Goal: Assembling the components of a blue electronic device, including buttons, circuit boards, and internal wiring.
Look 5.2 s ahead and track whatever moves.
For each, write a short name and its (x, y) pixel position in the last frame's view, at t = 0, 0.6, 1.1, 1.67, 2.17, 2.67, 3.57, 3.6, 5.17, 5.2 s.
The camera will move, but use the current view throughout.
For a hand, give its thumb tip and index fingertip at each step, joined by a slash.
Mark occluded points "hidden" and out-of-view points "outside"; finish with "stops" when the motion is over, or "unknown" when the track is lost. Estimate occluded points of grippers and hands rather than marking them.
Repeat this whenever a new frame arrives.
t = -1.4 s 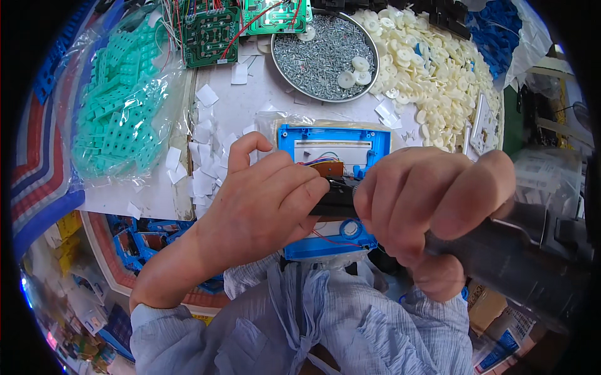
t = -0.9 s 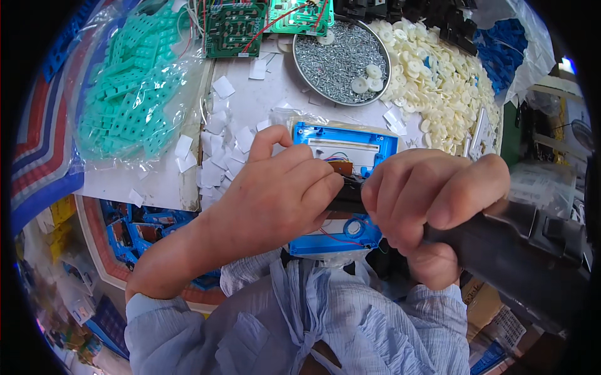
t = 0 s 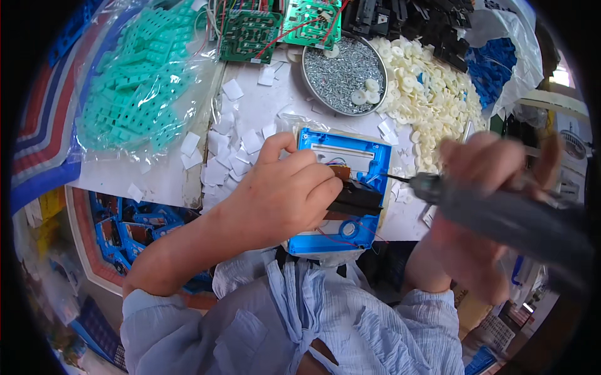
dark gray electric screwdriver: (507, 218) (553, 154) (553, 154) (553, 154) (553, 154) (553, 154) (517, 261) (516, 269) (503, 169) (503, 166)
black plastic bracket: (351, 198) (355, 168) (348, 158) (346, 155) (347, 154) (358, 159) stops
left hand: (317, 212)/(333, 186) (322, 197)/(327, 131) (317, 190)/(339, 150) (315, 185)/(338, 147) (314, 181)/(333, 149) (331, 104)/(341, 89) (376, 217)/(389, 212) (372, 225)/(386, 221) (342, 190)/(357, 150) (342, 186)/(358, 146)
right hand: (497, 286)/(556, 158) (368, 182)/(360, 151) (369, 173)/(369, 150) (370, 176)/(367, 150) (376, 168)/(371, 148) (519, 235)/(547, 224) (503, 289)/(533, 248) (496, 303)/(528, 264) (401, 136)/(425, 128) (401, 136)/(424, 126)

